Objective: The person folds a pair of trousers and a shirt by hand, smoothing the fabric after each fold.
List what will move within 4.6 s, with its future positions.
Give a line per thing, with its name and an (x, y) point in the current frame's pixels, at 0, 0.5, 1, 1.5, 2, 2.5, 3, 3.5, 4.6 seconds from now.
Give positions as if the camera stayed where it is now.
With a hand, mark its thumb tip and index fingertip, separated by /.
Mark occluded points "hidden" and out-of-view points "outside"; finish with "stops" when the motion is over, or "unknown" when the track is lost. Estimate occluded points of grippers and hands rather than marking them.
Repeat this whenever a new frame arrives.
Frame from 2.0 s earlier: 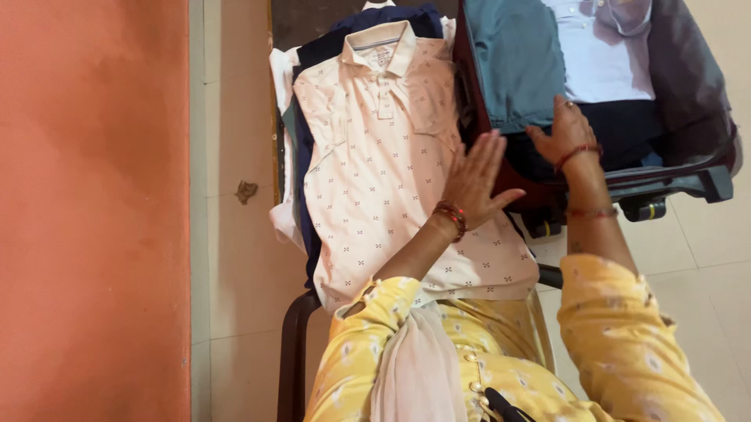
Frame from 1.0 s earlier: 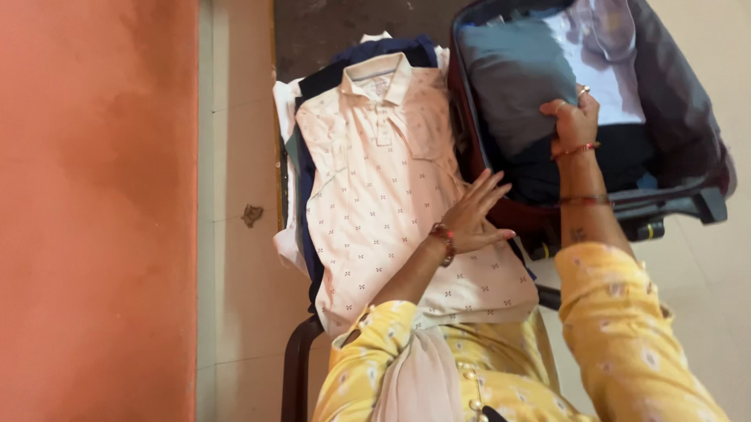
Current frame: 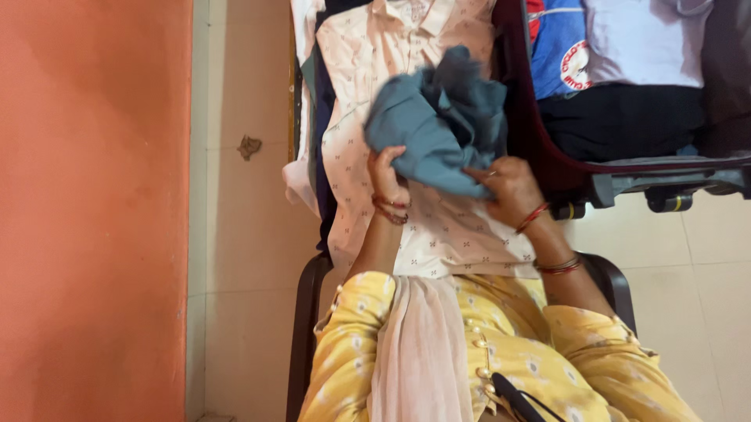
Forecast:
teal trousers: (437, 127) (434, 148) (432, 151) (434, 150) (426, 162) (432, 176) (438, 155) (426, 175) (448, 217)
left hand: (399, 152)/(396, 143) (397, 165)/(332, 159) (410, 171)/(406, 159) (431, 171)/(406, 150) (456, 206)/(442, 200) (467, 255)/(464, 254) (449, 164)/(438, 161) (454, 212)/(455, 203) (421, 189)/(426, 182)
right hand: (474, 204)/(467, 175) (473, 203)/(476, 164) (465, 179)/(459, 164) (456, 178)/(462, 185) (462, 169)/(496, 136) (469, 167)/(486, 144) (452, 193)/(451, 185) (445, 193)/(457, 155) (463, 301)/(415, 283)

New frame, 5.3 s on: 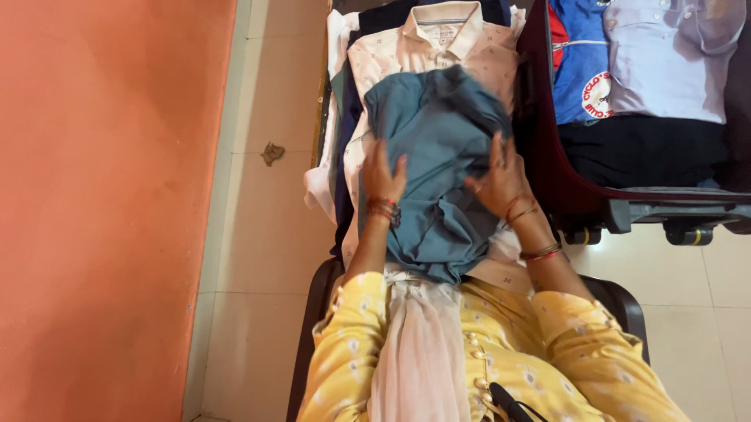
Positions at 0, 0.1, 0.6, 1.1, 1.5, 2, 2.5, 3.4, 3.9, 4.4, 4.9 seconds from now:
teal trousers: (439, 166) (434, 162) (443, 155) (435, 157) (435, 162) (438, 158) (439, 165) (440, 94) (449, 109) (457, 106) (453, 122)
left hand: (406, 152)/(381, 132) (396, 174)/(360, 162) (418, 188)/(417, 186) (426, 185)/(428, 180) (391, 180)/(396, 176) (378, 162)/(367, 166) (404, 138)/(380, 154) (382, 85)/(362, 79) (436, 161)/(435, 160) (419, 152)/(434, 147) (397, 175)/(408, 175)
right hand: (468, 182)/(500, 133) (459, 196)/(484, 156) (473, 182)/(484, 161) (469, 197)/(463, 193) (484, 191)/(477, 196) (484, 194)/(487, 197) (482, 139)/(516, 116) (469, 69)/(503, 31) (461, 143)/(483, 127) (483, 145)/(481, 143) (511, 168)/(499, 165)

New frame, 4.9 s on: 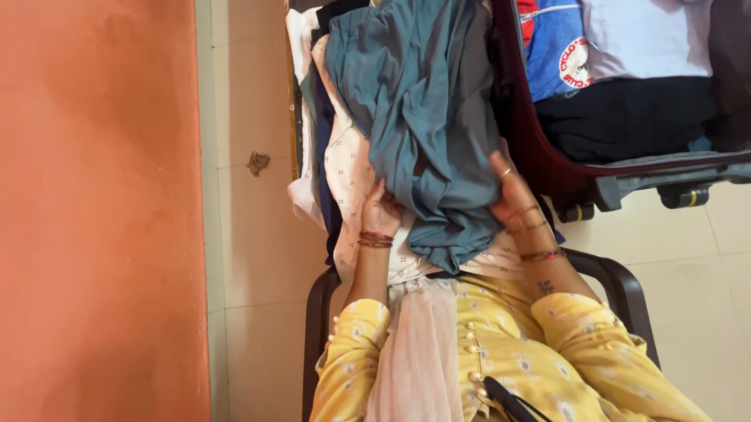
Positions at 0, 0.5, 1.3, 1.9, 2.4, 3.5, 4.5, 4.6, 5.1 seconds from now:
teal trousers: (432, 117) (416, 80) (419, 127) (418, 101) (417, 101) (406, 105) (410, 116) stops
left hand: (383, 178)/(395, 176) (338, 154)/(343, 135) (385, 185)/(342, 172) (360, 86)/(330, 91) (337, 36)/(326, 27) (408, 191)/(367, 164) (383, 212)/(377, 206) (384, 211)/(383, 207) (387, 198)/(386, 208)
right hand: (496, 158)/(484, 155) (536, 113)/(525, 99) (492, 184)/(509, 137) (448, 44)/outside (455, 13)/(466, 2) (460, 187)/(464, 156) (422, 227)/(430, 205) (422, 227)/(432, 205) (443, 205)/(441, 202)

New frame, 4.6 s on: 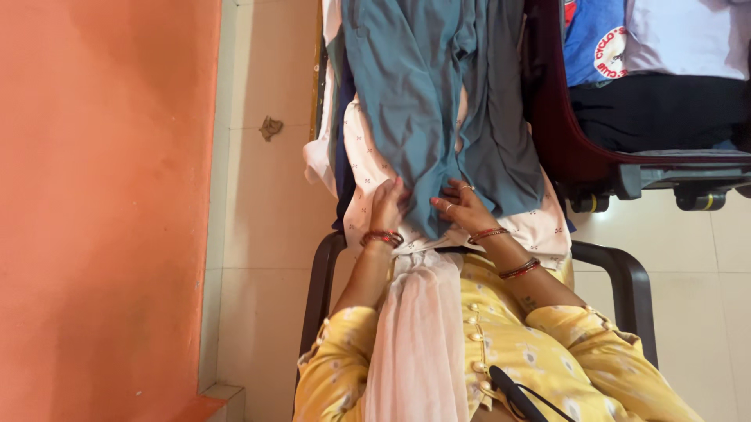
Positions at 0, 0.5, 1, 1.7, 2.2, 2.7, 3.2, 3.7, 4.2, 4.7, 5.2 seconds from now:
teal trousers: (437, 88) (435, 80) (418, 87) (431, 116) (438, 96) (448, 82) (458, 107) (453, 105) (453, 105) (450, 96) (462, 92)
left hand: (398, 181)/(397, 178) (404, 166)/(402, 176) (341, 114)/(324, 88) (478, 191)/(463, 184) (473, 168)/(486, 183) (455, 107)/(461, 97) (479, 226)/(475, 216) (430, 168)/(424, 169) (418, 141)/(412, 144) (435, 73)/(420, 76) (422, 58)/(413, 57)
right hand: (435, 200)/(446, 180) (460, 176)/(458, 173) (501, 109)/(494, 109) (517, 201)/(541, 172) (538, 183)/(537, 178) (582, 111)/(582, 105) (549, 231)/(566, 198) (523, 173)/(520, 160) (500, 157)/(520, 131) (485, 173)/(503, 142) (490, 162)/(510, 138)

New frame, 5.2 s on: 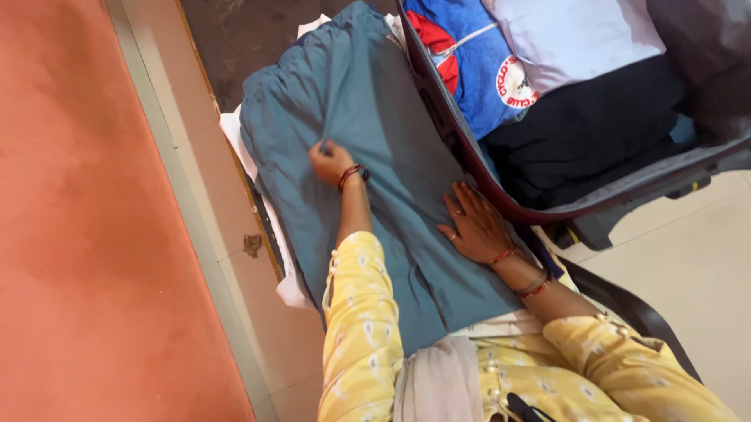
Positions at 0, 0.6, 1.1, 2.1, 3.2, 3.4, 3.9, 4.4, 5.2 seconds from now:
teal trousers: (381, 176) (378, 181) (373, 198) (371, 205) (372, 208) (371, 222) (370, 225) (372, 207) (367, 223)
left hand: (335, 142)/(327, 143) (384, 144)/(341, 123) (423, 267)/(390, 250) (397, 292)/(374, 273) (417, 281)/(416, 280) (395, 290)/(394, 284) (412, 304)/(388, 282) (405, 318)/(333, 296) (384, 324)/(382, 325)
right hand: (440, 229)/(448, 196) (438, 228)/(445, 197) (438, 231)/(444, 207) (457, 327)/(460, 311) (494, 250)/(507, 241) (504, 239)/(517, 235) (480, 274)/(484, 221) (442, 265)/(454, 208) (439, 263)/(450, 213)

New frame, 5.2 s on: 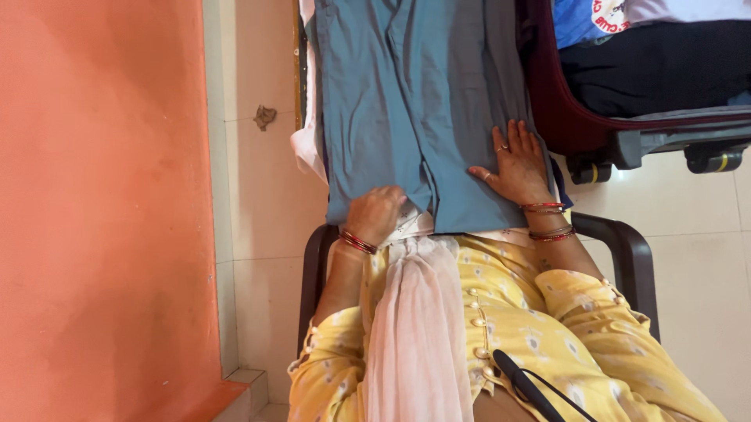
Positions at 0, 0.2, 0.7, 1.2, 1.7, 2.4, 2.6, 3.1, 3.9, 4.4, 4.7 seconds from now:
teal trousers: (422, 100) (424, 94) (415, 85) stops
black garment: (659, 68) (659, 68) (659, 68) (659, 68) (659, 68) (659, 68) (659, 68) (659, 68) (683, 48) (643, 49) (648, 58)
left hand: (402, 201)/(398, 204) (416, 205)/(397, 211) (463, 200)/(437, 152) (518, 146)/(494, 90) (583, 119)/(587, 99) (581, 108)/(579, 91) (582, 110)/(577, 94) (579, 103)/(578, 89) (604, 106)/(603, 61) (573, 40)/(572, 28) (596, 51)/(593, 31)
right hand: (470, 171)/(498, 128) (469, 172)/(492, 128) (468, 178)/(489, 132) (534, 132)/(534, 109) (605, 119)/(601, 91) (601, 116)/(620, 69) (606, 117)/(612, 80) (603, 102)/(643, 62) (652, 77)/(649, 57) (646, 91)/(729, 32) (699, 80)/(735, 48)

